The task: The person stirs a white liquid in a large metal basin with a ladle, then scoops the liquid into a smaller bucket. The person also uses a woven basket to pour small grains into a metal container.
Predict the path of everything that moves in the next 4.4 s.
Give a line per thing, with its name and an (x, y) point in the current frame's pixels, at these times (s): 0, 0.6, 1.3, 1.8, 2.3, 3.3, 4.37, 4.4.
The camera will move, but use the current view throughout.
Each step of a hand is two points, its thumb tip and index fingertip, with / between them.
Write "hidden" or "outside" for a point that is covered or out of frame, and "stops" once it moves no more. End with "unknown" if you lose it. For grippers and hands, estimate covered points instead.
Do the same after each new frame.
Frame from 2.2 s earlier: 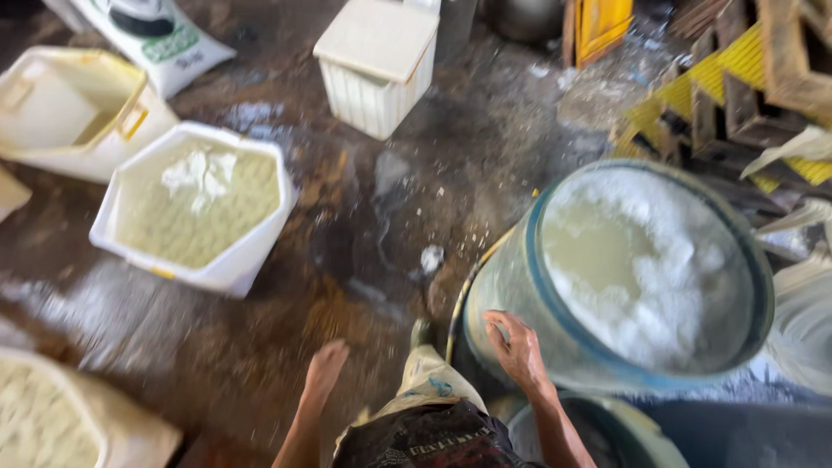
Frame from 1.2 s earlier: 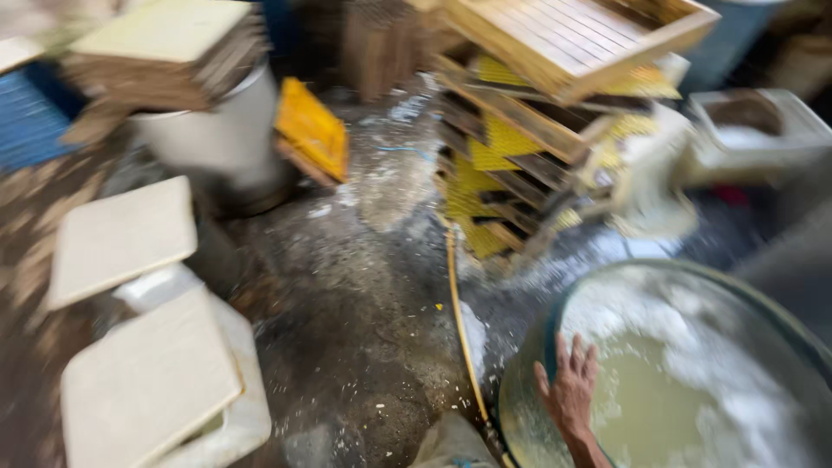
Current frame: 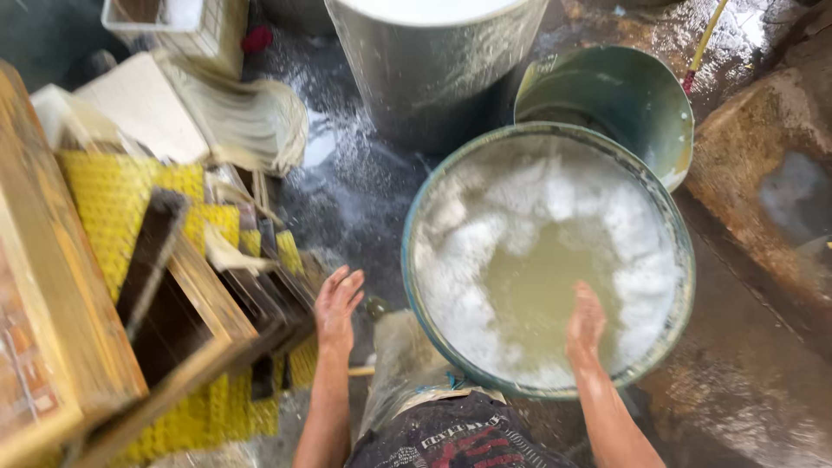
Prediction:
left hand: (346, 283)/(346, 270) (287, 123)/(308, 107) (271, 97)/(285, 112) (251, 82)/(262, 99) (182, 35)/(193, 45) outside/(200, 12) (185, 14)/(196, 21) (184, 10)/(194, 17)
right hand: (576, 290)/(570, 283) (274, 145)/(267, 143) (345, 39)/(348, 52) outside/(356, 1) outside outside outside outside

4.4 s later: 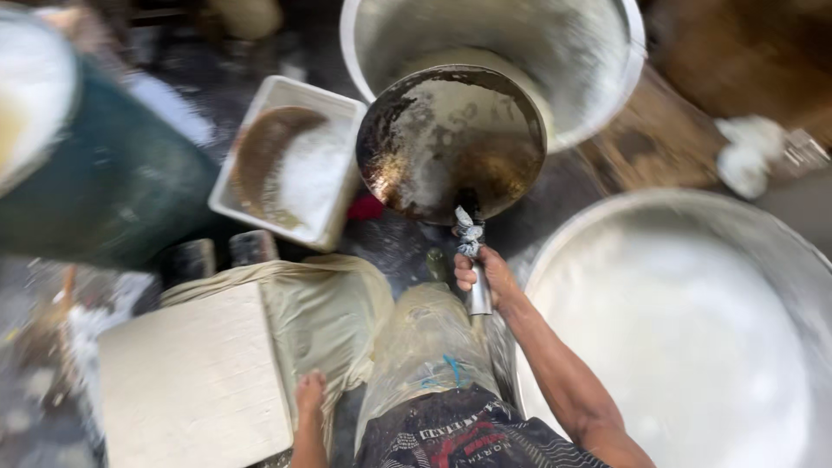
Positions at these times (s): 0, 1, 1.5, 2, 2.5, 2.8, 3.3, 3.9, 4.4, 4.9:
wide metal ladle with wrapped handle: (452, 153) outside (738, 294) (652, 277) (725, 376) (799, 430) (722, 366) (615, 290) (688, 364) (762, 444)
left hand: (320, 356)/(329, 365) (524, 399)/(517, 401) (508, 407)/(491, 401) (509, 407)/(481, 399) (542, 399)/(518, 397) (546, 399)/(524, 397) (530, 401)/(508, 397) (513, 401)/(488, 401) (537, 397)/(513, 390) (549, 397)/(520, 393)
right hand: (472, 247)/(465, 246) outside (756, 341)/(763, 335) (697, 312)/(710, 296) (772, 425)/(798, 401) outside (741, 416)/(738, 421) (661, 326)/(672, 297) (732, 410)/(755, 382) outside

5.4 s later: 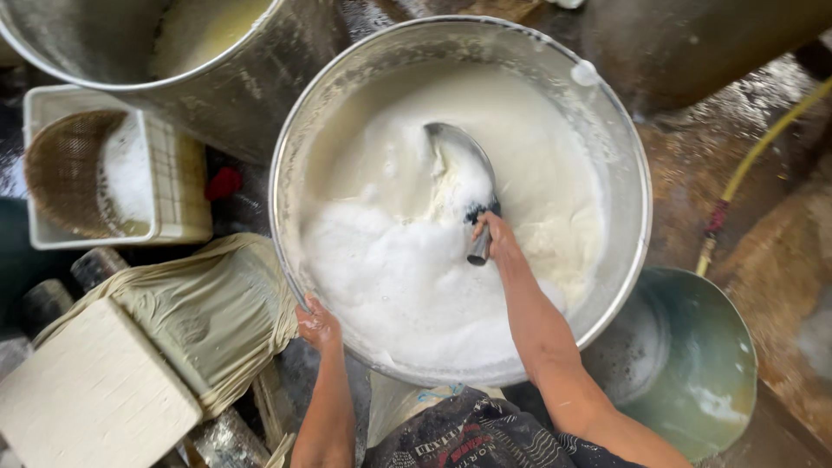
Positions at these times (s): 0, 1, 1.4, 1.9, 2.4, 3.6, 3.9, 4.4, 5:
wide metal ladle with wrapped handle: (465, 169) (477, 201) (540, 231) (494, 183) (388, 136) (531, 234) (484, 197) (387, 134) (465, 207)
right hand: (473, 205)/(473, 216) (495, 218)/(510, 182) (555, 270)/(568, 252) (495, 222)/(495, 233) (419, 159)/(428, 140) (543, 277)/(547, 267) (489, 232)/(490, 243) (410, 158)/(425, 131) (485, 225)/(496, 195)

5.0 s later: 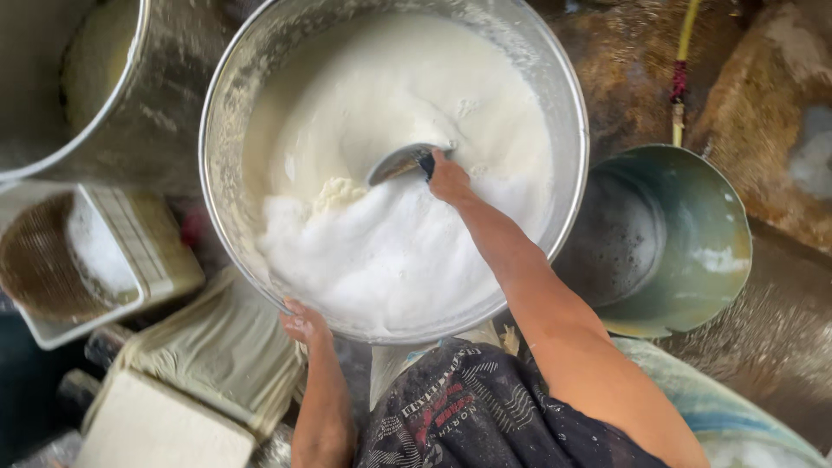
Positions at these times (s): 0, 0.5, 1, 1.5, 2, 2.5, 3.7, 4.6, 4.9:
wide metal ladle with wrapped handle: (406, 164) (475, 207) (471, 257) outside outside outside (800, 429) outside (725, 417)
left hand: (281, 292)/(286, 298) (282, 278)/(288, 289) (319, 280)/(317, 280) (578, 418)/(590, 405) outside/(596, 458) (575, 356)/(580, 342) (504, 220)/(509, 209) (573, 316)/(577, 308) (504, 275)/(509, 261)
right hand: (432, 175)/(432, 141) (486, 228)/(496, 194) (511, 364)/(539, 315) outside outside outside (706, 422)/(744, 425) outside outside

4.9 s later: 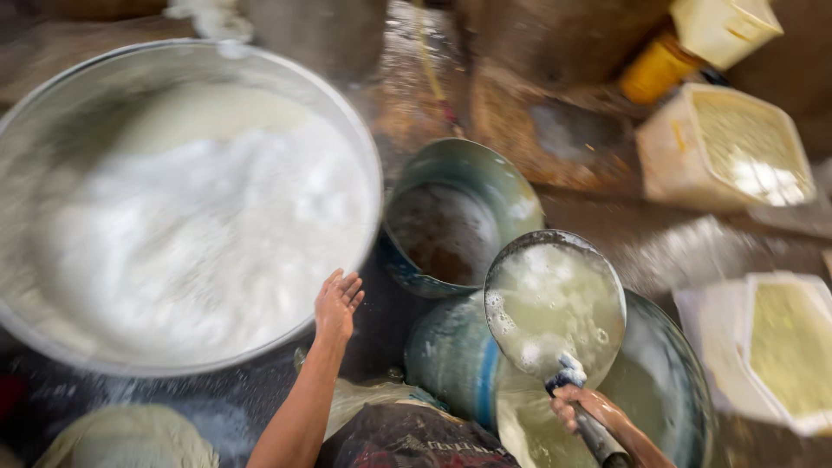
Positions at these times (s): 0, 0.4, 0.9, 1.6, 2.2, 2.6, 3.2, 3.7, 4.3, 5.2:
wide metal ladle with wrapped handle: (555, 312) (431, 248) (453, 147) (628, 420) (576, 339) (466, 251) (355, 126) (211, 107) (100, 187) (247, 150)
left hand: (337, 275)/(342, 265) (274, 261)/(282, 256) (262, 197)/(270, 187) (483, 319)/(479, 313) (375, 293)/(365, 285) (237, 326)/(221, 322) (201, 360)/(163, 379) (223, 366)/(181, 394) (224, 376)/(185, 404) (206, 347)/(161, 377)
right hand: (556, 392)/(559, 402) (459, 313)/(463, 323) (456, 228)/(462, 220) (588, 441)/(606, 453) (565, 406)/(568, 419) (486, 312)/(489, 323) (387, 176)/(391, 170) (247, 131)/(254, 126) (133, 182)/(130, 172) (278, 152)/(267, 120)

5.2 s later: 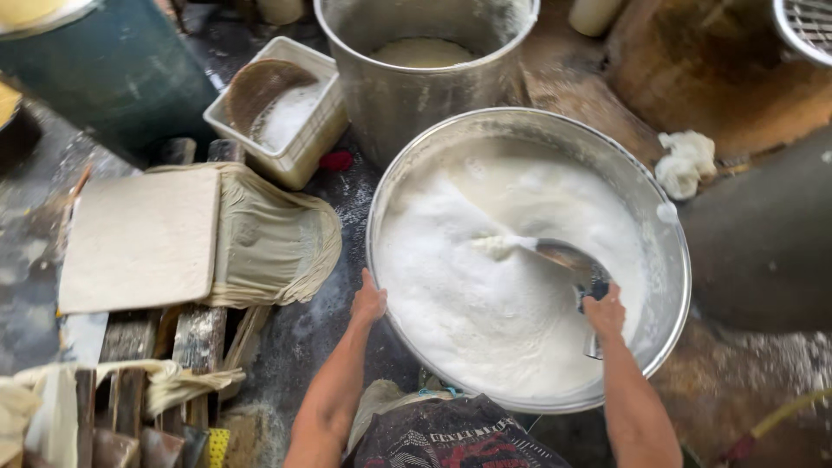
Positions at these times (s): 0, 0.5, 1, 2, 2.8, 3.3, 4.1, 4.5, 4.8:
wide metal ladle with wrapped handle: (572, 263) (577, 293) (491, 200) (538, 256) (544, 275) (479, 187) (524, 246) (573, 295) (567, 306)
left hand: (387, 288)/(360, 263) (383, 297)/(357, 272) (372, 306)/(347, 283) (383, 291)/(356, 266) (378, 298)/(354, 274) (369, 307)/(345, 284) (380, 292)/(353, 270) stops
right hand: (584, 292)/(614, 271) (568, 326)/(570, 327) (503, 228)/(508, 225) (548, 274)/(569, 245) (539, 310)/(543, 310) (491, 210)/(498, 205) (532, 263)/(549, 236) (587, 322)/(614, 305) (566, 344)/(577, 342)

